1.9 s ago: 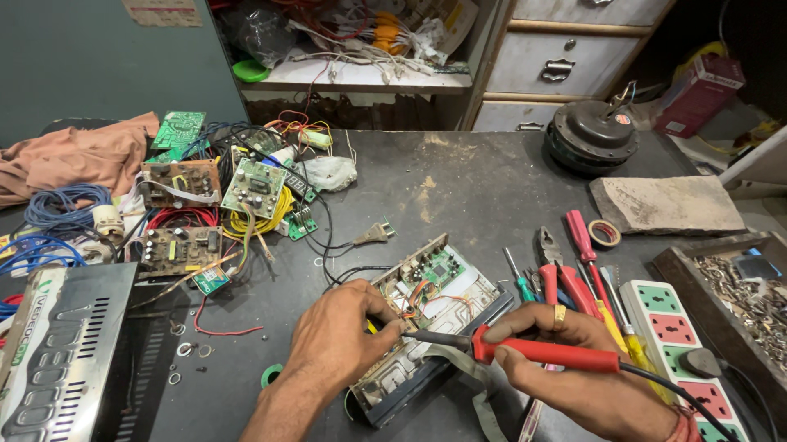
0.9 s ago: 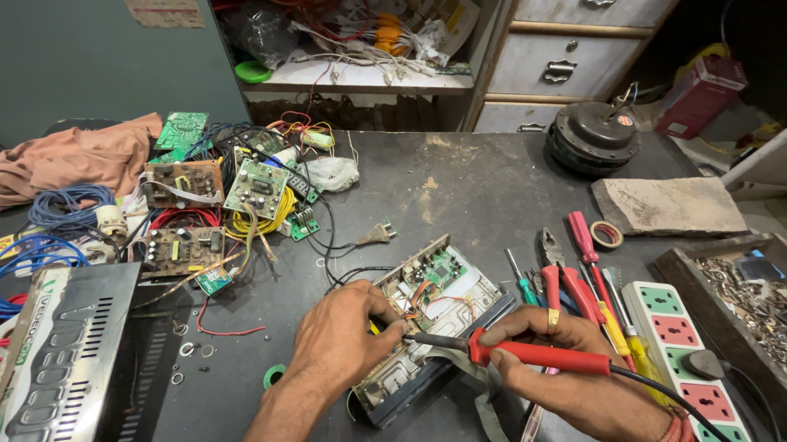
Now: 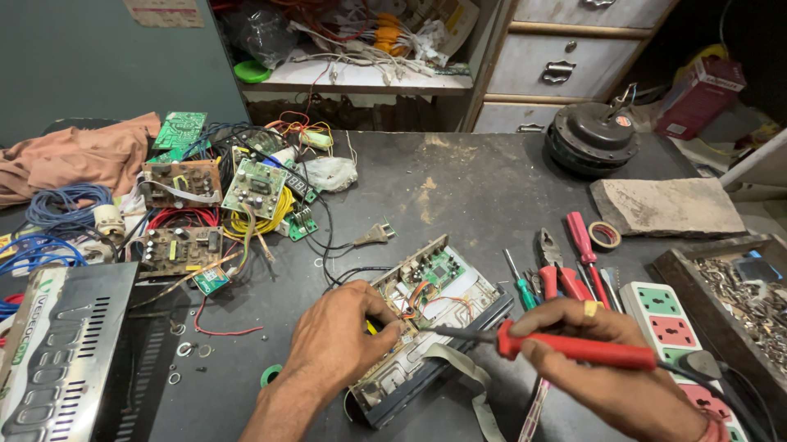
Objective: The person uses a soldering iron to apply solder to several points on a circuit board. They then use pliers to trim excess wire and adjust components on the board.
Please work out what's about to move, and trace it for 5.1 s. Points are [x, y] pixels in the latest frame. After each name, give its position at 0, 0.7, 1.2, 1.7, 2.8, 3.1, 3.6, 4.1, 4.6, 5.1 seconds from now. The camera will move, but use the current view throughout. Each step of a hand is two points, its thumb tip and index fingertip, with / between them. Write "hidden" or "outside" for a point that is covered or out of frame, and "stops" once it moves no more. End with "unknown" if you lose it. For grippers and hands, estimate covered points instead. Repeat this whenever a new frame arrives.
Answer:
red-handled soldering iron: [556, 346] [582, 323] [532, 350] [519, 351] [526, 349] [526, 349] [526, 349] [521, 350] stops
right hand: [528, 351]/[519, 333] [558, 321]/[550, 305] [507, 356]/[496, 339] [493, 360]/[483, 342] [501, 355]/[487, 337] [504, 356]/[490, 335] [502, 356]/[487, 340] [496, 357]/[482, 342] stops

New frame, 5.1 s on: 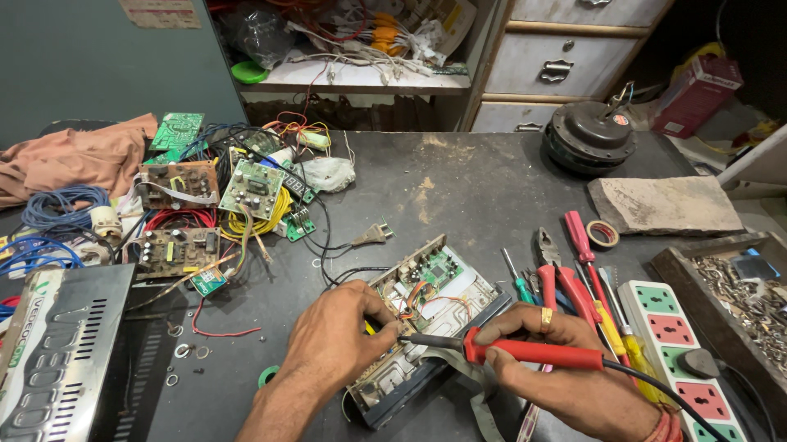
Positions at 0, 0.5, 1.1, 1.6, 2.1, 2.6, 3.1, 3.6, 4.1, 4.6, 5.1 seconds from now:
red-handled soldering iron: [518, 351] [517, 351] [517, 351] [518, 351] [519, 351] [518, 352] [547, 339] [550, 336] [549, 337] [534, 350] [530, 353]
right hand: [493, 361]/[478, 345] [492, 360]/[479, 345] [492, 361]/[478, 343] [493, 361]/[478, 350] [494, 362]/[480, 346] [493, 363]/[478, 350] [526, 343]/[516, 327] [527, 339]/[519, 323] [527, 339]/[519, 323] [511, 356]/[498, 339] [505, 359]/[492, 338]

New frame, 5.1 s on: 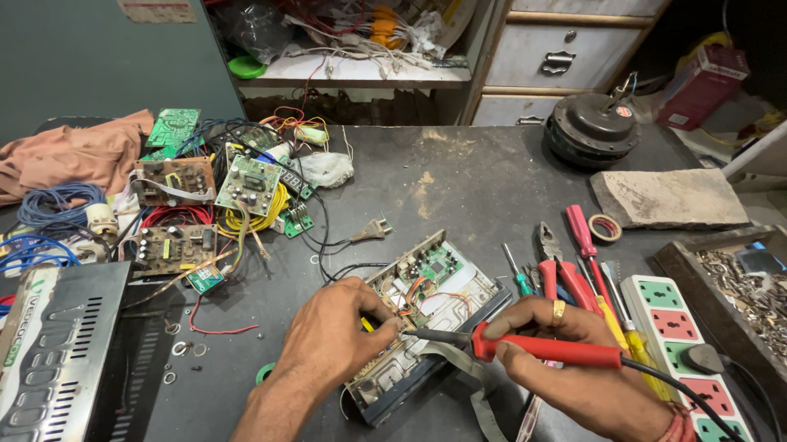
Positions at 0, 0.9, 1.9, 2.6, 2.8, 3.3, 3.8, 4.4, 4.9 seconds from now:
red-handled soldering iron: [530, 347] [517, 348] [516, 348] [527, 344] [527, 344] [529, 344] [532, 345] [598, 306] [761, 264]
left hand: [393, 328]/[384, 320] [394, 328]/[385, 321] [393, 329]/[386, 321] [392, 328]/[387, 321] [392, 328]/[386, 322] [394, 327]/[386, 320] [396, 327]/[384, 321] [376, 298]/[359, 295] [356, 302]/[345, 278]
right hand: [505, 354]/[492, 333] [493, 356]/[479, 343] [491, 358]/[480, 341] [506, 352]/[492, 333] [506, 351]/[493, 334] [506, 352]/[494, 337] [510, 352]/[495, 330] [588, 297]/[572, 282] outside/[780, 260]

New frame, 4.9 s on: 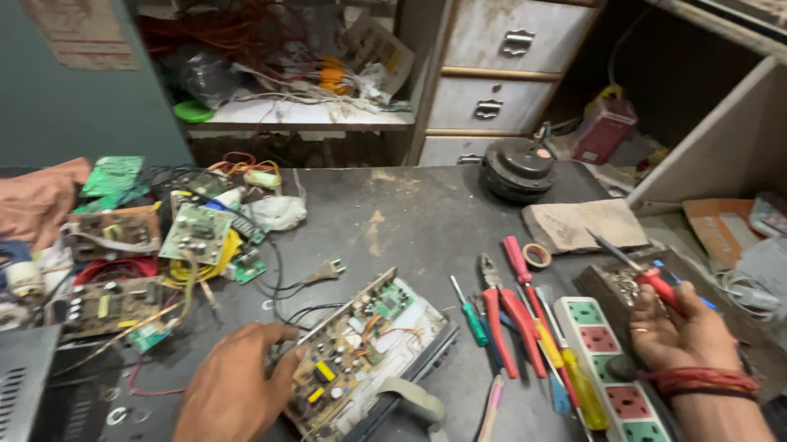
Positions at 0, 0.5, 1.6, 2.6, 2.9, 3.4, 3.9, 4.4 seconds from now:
red-handled soldering iron: [658, 285] [591, 287] stops
open set-top box with circuit boards: [366, 356] [362, 365] [356, 356] [344, 347] stops
left hand: [301, 353]/[290, 328] [282, 367]/[276, 350] [291, 385]/[275, 387] [305, 416]/[314, 389] [308, 411]/[312, 394] [301, 380]/[303, 368] [342, 386]/[338, 371] [344, 378]/[345, 374]
right hand: [689, 281]/[672, 280] [605, 292]/[590, 272] [390, 400]/[415, 380] [390, 437]/[386, 422] outside/[342, 425] [367, 401]/[366, 393] [370, 386]/[364, 383] [365, 390]/[358, 383]

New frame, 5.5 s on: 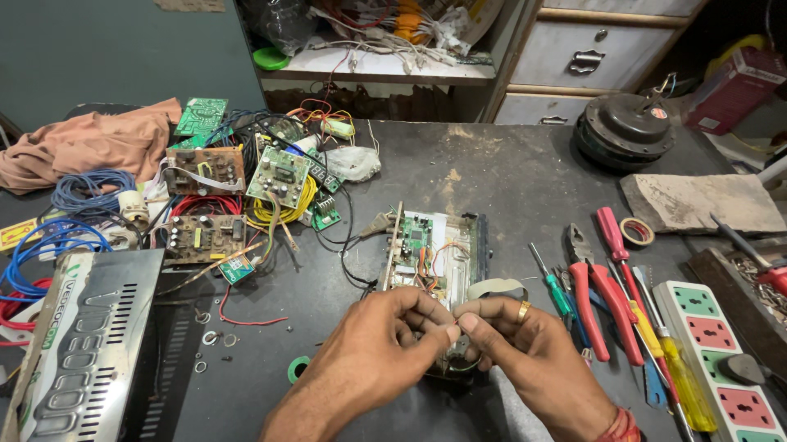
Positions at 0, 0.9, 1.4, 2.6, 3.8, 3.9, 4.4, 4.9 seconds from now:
left hand: [450, 333]/[438, 329] [443, 330]/[438, 313] [443, 318]/[440, 321] [442, 328]/[439, 329] [438, 327]/[435, 325] [438, 327]/[434, 322] [445, 330]/[436, 325] [451, 334]/[447, 323]
right hand: [469, 326]/[456, 322] [467, 333]/[457, 319] [463, 339]/[455, 327] [468, 338]/[462, 316] [476, 343]/[467, 318] [475, 344]/[468, 316] [470, 349]/[463, 324] [472, 335]/[470, 324]

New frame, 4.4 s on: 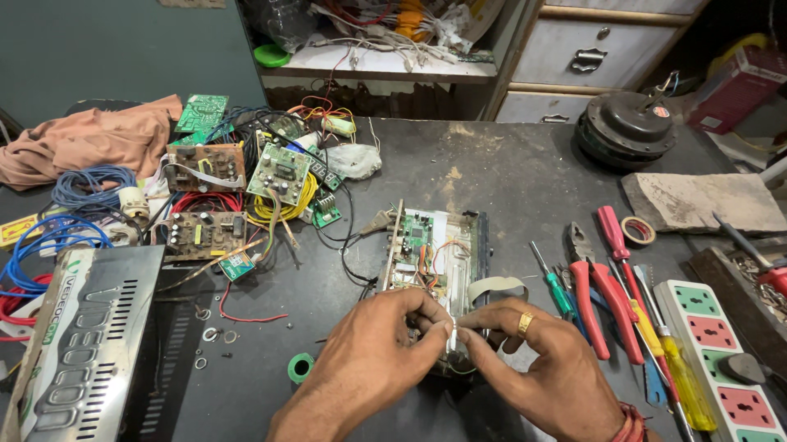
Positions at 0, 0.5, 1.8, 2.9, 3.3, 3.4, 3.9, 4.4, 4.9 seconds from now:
red-handled pliers: [589, 268] [589, 268] [589, 268] [615, 258] [602, 249] stops
blue-handled wire cutters: [574, 298] [574, 298] [574, 298] [574, 298] [574, 298] [574, 298] [576, 292] [575, 290] [531, 282]
left hand: [445, 328]/[437, 323] [452, 332]/[447, 321] [438, 313]/[436, 310] [411, 294]/[397, 292] [415, 295]/[399, 293] [414, 294]/[400, 296] [422, 300]/[409, 301] [425, 309]/[411, 308] [432, 304]/[423, 299]
right hand: [470, 347]/[463, 322] [472, 333]/[470, 322] [584, 315]/[605, 297] [623, 286]/[628, 272] [629, 292]/[627, 282] [609, 294]/[615, 284] [572, 319]/[583, 292] [573, 321]/[595, 322] [586, 280]/[598, 284]

